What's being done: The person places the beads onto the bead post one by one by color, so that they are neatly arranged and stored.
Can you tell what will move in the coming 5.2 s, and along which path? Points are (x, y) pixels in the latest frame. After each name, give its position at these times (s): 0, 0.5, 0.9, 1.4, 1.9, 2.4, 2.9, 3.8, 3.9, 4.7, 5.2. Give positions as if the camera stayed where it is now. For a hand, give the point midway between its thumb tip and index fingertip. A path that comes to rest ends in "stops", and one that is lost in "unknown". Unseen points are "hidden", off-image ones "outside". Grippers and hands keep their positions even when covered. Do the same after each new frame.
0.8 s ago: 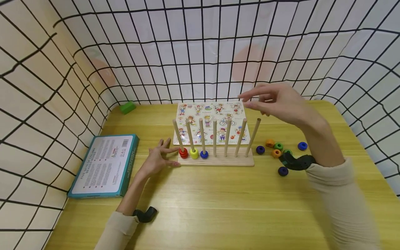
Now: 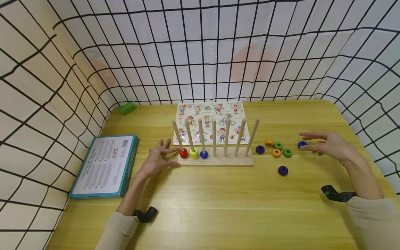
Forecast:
blue wooden bead: (302, 145) (302, 145) (303, 145) (302, 143) (285, 128) (249, 101) (203, 114) (204, 151) stops
right hand: (302, 140) (302, 142) (301, 142) (302, 141) (287, 127) (250, 102) (204, 116) (213, 114) (223, 110) (284, 137) (286, 150)

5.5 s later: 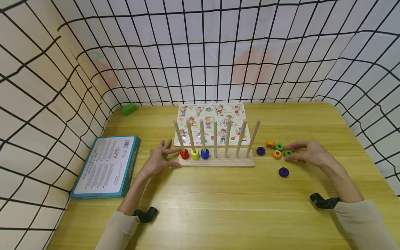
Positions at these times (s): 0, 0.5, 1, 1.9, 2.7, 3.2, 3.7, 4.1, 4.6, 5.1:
green wooden bead: (288, 153) (289, 152) (288, 131) (225, 111) (216, 121) (216, 156) stops
right hand: (286, 152) (287, 151) (289, 129) (226, 112) (216, 122) (233, 110) (280, 125) (284, 144) (280, 146) (279, 146)

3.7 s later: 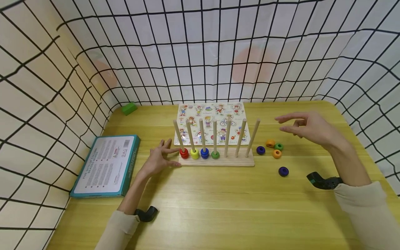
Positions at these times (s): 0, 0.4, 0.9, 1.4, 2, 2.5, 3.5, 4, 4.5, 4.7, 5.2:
green wooden bead: (279, 147) (279, 147) (279, 146) (278, 146) (281, 142) (274, 116) (214, 118) (215, 121) (214, 149) stops
right hand: (280, 124) (284, 143) (280, 145) (278, 146) (282, 141) (278, 116) (217, 119) (216, 122) (219, 116) (234, 110) (276, 131)

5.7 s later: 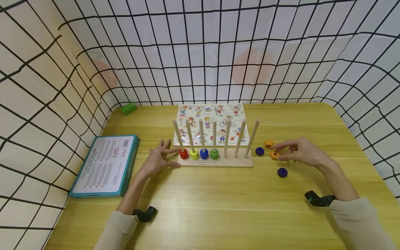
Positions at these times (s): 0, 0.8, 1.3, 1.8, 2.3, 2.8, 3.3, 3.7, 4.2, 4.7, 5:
orange wooden bead: (275, 156) (275, 156) (277, 155) (274, 126) (239, 104) (229, 118) (229, 120) (225, 156) stops
right hand: (278, 153) (274, 156) (277, 153) (276, 124) (242, 105) (231, 118) (230, 121) (231, 120) (266, 112) (275, 140) (273, 143)

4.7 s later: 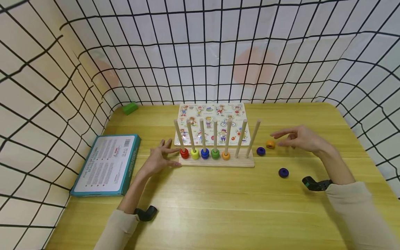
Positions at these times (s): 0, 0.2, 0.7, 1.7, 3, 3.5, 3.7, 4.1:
orange wooden bead: (271, 144) (270, 144) (272, 144) (274, 140) (227, 116) (229, 118) (230, 118) (226, 153)
right hand: (276, 140) (274, 143) (273, 145) (275, 139) (232, 113) (233, 116) (234, 116) (243, 113)

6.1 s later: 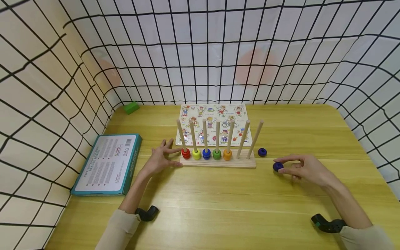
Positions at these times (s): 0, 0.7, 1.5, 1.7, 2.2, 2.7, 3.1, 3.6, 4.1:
dark purple wooden bead: (278, 167) (275, 115) (250, 119) (249, 120) (245, 129) (237, 156) stops
right hand: (281, 165) (279, 115) (253, 119) (251, 120) (250, 122) (267, 124) (266, 145) (262, 153) (263, 149)

